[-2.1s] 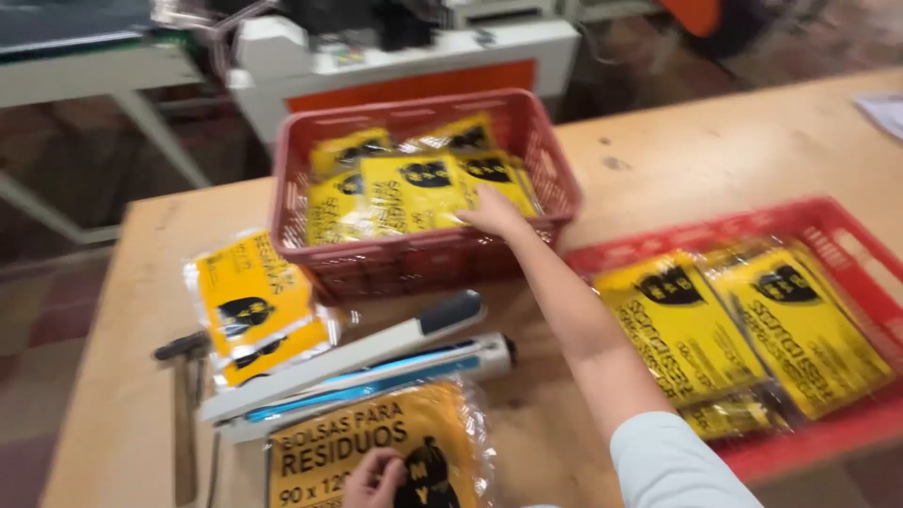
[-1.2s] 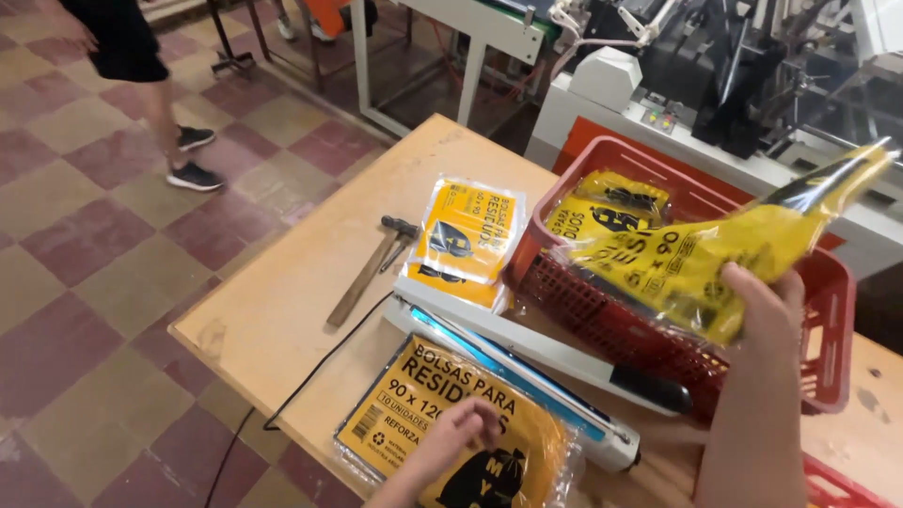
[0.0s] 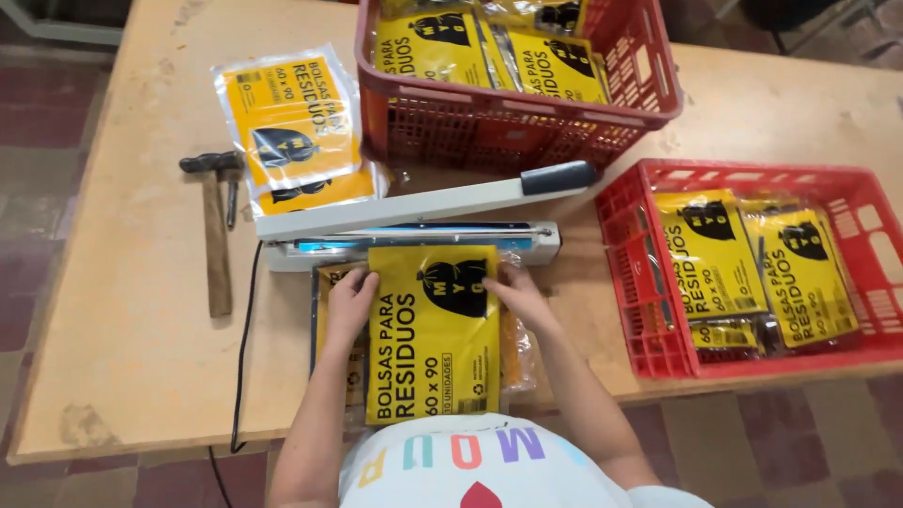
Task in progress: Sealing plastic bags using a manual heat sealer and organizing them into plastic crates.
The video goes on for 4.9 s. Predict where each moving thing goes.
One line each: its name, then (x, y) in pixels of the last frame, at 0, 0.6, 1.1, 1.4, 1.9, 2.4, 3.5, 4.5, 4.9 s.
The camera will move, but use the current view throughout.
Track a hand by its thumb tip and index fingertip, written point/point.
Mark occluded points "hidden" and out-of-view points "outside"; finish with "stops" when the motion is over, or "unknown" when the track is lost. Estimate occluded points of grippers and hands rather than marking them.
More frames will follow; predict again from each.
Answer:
yellow 60x90 trash bag pack: (433, 333) (432, 326) (430, 326) (430, 328) (434, 331) (434, 331) (432, 319) (817, 222) (724, 258)
white heat sealer with black-handled lever: (426, 203) (426, 203) (426, 209) (412, 227) (415, 222) (419, 222) (432, 205) stops
left hand: (381, 277)/(379, 277) (366, 253)/(367, 259) (362, 250)/(364, 255) (360, 251)/(359, 259) (388, 279)/(383, 280) (401, 299)/(377, 286) (396, 301)/(375, 285) (418, 315)/(419, 311) (421, 314)/(420, 308)
right hand: (477, 281)/(481, 281) (491, 241)/(498, 241) (437, 182)/(454, 183) (431, 205)/(452, 214) (427, 214)/(453, 215) (429, 212)/(455, 210) (473, 269)/(483, 253) outside (610, 235)/(625, 210)

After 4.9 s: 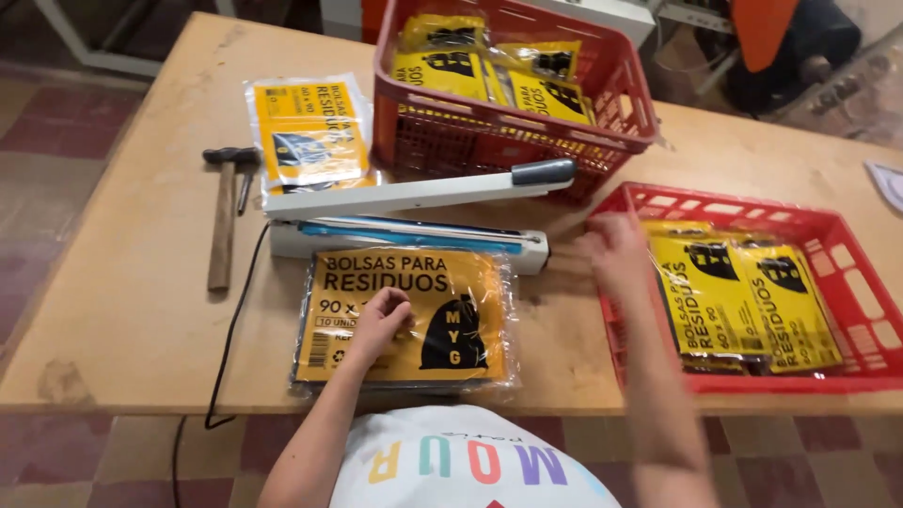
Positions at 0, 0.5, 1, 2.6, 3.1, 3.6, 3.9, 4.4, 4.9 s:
yellow 60x90 trash bag pack: (440, 76) (440, 76) (440, 76) outside (385, 256) (426, 321) (421, 332) stops
white heat sealer with black-handled lever: (419, 192) (419, 192) (419, 192) (419, 192) (419, 192) (419, 192) (419, 192) (419, 192) (409, 220)
left hand: (409, 306)/(409, 300) (410, 304)/(410, 302) (408, 309)/(409, 308) (410, 287)/(412, 283) (345, 266)/(336, 257) (369, 275)/(376, 278) (366, 266)/(363, 273) (358, 247)/(359, 258) (354, 258)/(358, 275)
right hand: (592, 242)/(606, 220) (435, 334)/(434, 310) (439, 340)/(434, 321) (446, 14)/(451, 18) (462, 271)/(450, 265) (474, 275)/(473, 272) (477, 261)/(475, 266) (453, 212)/(462, 220) (427, 208)/(447, 220)

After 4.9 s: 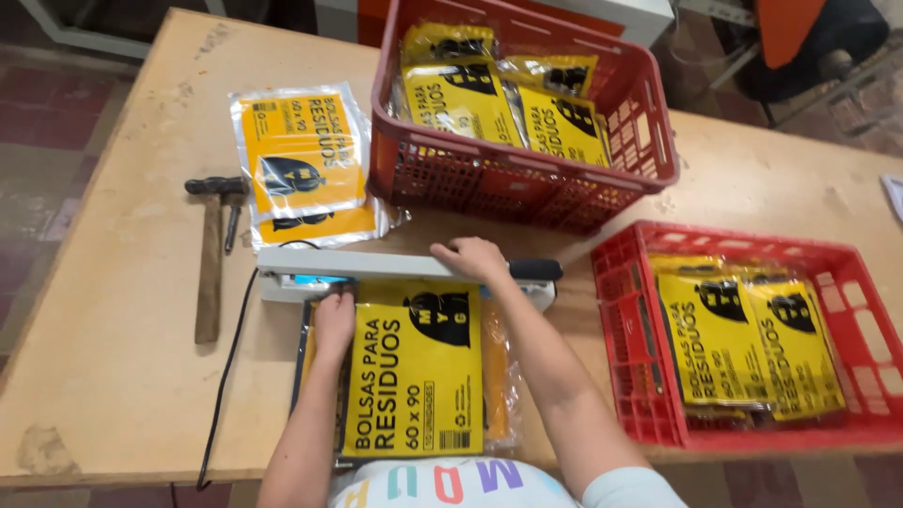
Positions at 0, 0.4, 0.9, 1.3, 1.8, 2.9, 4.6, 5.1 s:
yellow 60x90 trash bag pack: (416, 367) (417, 369) (417, 363) (423, 357) (408, 374) (411, 383) (714, 343) (714, 343)
yellow 60x90 trash bag pack: (563, 128) (563, 128) (563, 128) (563, 128) (563, 128) (563, 128) (546, 140) (527, 144)
left hand: (351, 297)/(355, 310) (375, 302)/(371, 309) (388, 326)/(382, 321) (390, 331)/(385, 329) (370, 361)/(358, 340) (398, 330)/(398, 336) unknown
right hand: (429, 250)/(448, 256) (423, 259)/(450, 264) (423, 257)/(451, 261) (425, 252)/(452, 249) (468, 292)/(476, 282) (465, 413)/(454, 392) (551, 167)/(580, 169) (542, 163)/(557, 154)

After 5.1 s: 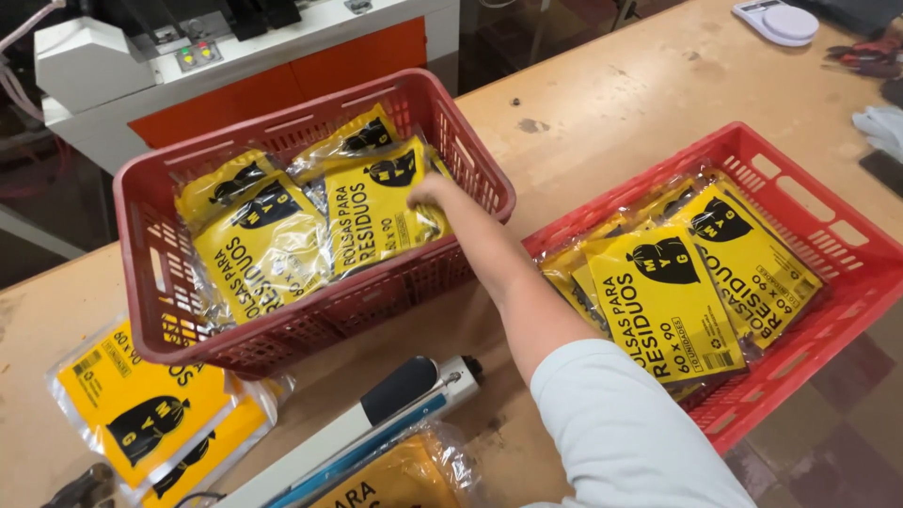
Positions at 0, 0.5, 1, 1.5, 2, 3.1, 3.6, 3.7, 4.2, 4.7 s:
yellow 60x90 trash bag pack: (381, 209) (407, 120) outside outside outside outside outside outside outside outside
white heat sealer with black-handled lever: (303, 457) (303, 457) (303, 457) (303, 457) (303, 457) (315, 456) (316, 455) (317, 456) (314, 455) (289, 482)
right hand: (406, 218)/(419, 196) (437, 192)/(444, 186) outside (406, 475)/(419, 469) (404, 401)/(418, 403) (311, 443)/(359, 411) (313, 439)/(357, 404) (312, 439)/(356, 401) (314, 437)/(354, 413) (414, 507)/(427, 452)

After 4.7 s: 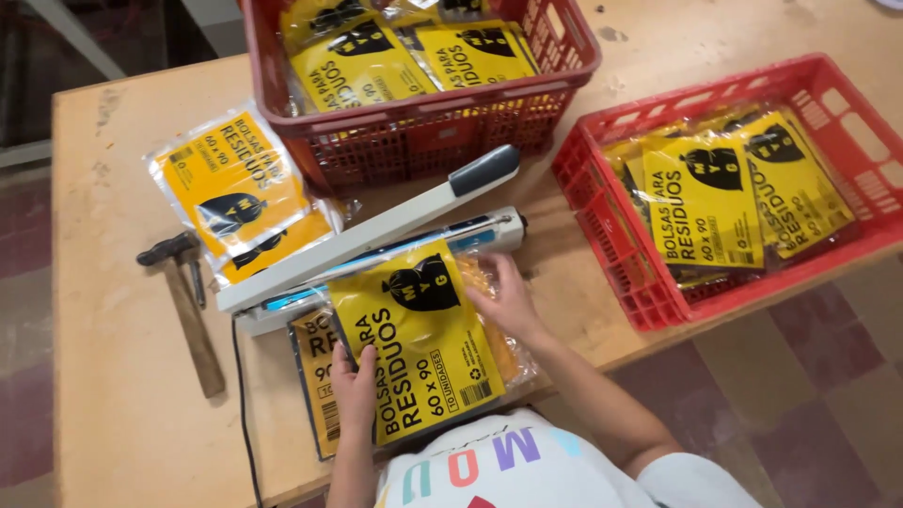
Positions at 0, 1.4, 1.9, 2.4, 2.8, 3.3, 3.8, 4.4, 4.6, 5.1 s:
yellow 60x90 trash bag pack: (415, 339) (697, 198) stops
yellow 60x90 trash bag pack: (360, 71) (360, 71) (351, 84) outside (382, 283) (411, 359) (420, 348) (416, 350) (417, 345) (416, 352)
white heat sealer with black-handled lever: (370, 230) (370, 230) (370, 230) (370, 230) (370, 230) (370, 230) (370, 230) (372, 233) (375, 239) (376, 257)
left hand: (373, 347)/(368, 337) (415, 343)/(414, 343) unknown
right hand: (461, 290)/(475, 260) (424, 81)/(427, 69) (382, 110)/(392, 87) (386, 13)/(374, 6) (482, 270)/(477, 271) (451, 309)/(447, 292) (456, 256)/(460, 262) (396, 236)/(411, 240) (381, 212)/(400, 203) (379, 236)/(414, 234)

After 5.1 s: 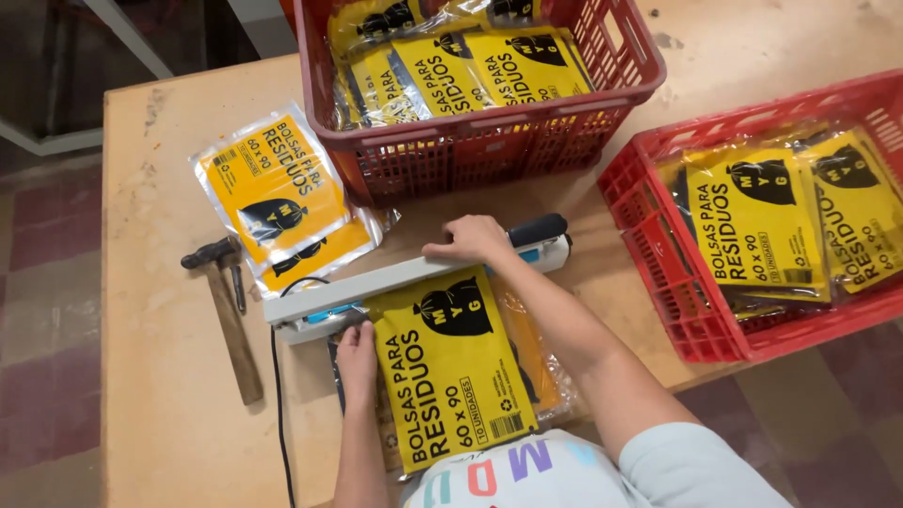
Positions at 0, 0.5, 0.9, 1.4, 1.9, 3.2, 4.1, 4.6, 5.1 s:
yellow 60x90 trash bag pack: (449, 367) (451, 362) (451, 364) (454, 376) (485, 361) (815, 171) stops
yellow 60x90 trash bag pack: (528, 66) (528, 66) (528, 66) (528, 66) (528, 66) (511, 75) (512, 78) outside (435, 326)
white heat sealer with black-handled lever: (415, 271) (417, 266) (419, 266) (427, 279) (451, 253) stops
left hand: (376, 323)/(375, 324) (395, 342)/(387, 342) (404, 357)/(394, 356) (406, 359)/(397, 366) (431, 377)/(430, 380) (468, 345)/(466, 348) (488, 346)/(481, 342) (483, 345)/(480, 345) (405, 355)/(398, 336)
right hand: (419, 251)/(452, 247) (420, 256)/(454, 250) (418, 255)/(453, 250) (430, 244)/(446, 243) (511, 336)/(537, 314) (500, 96)/(514, 85) (536, 100)/(553, 97) outside (501, 303)/(497, 288)

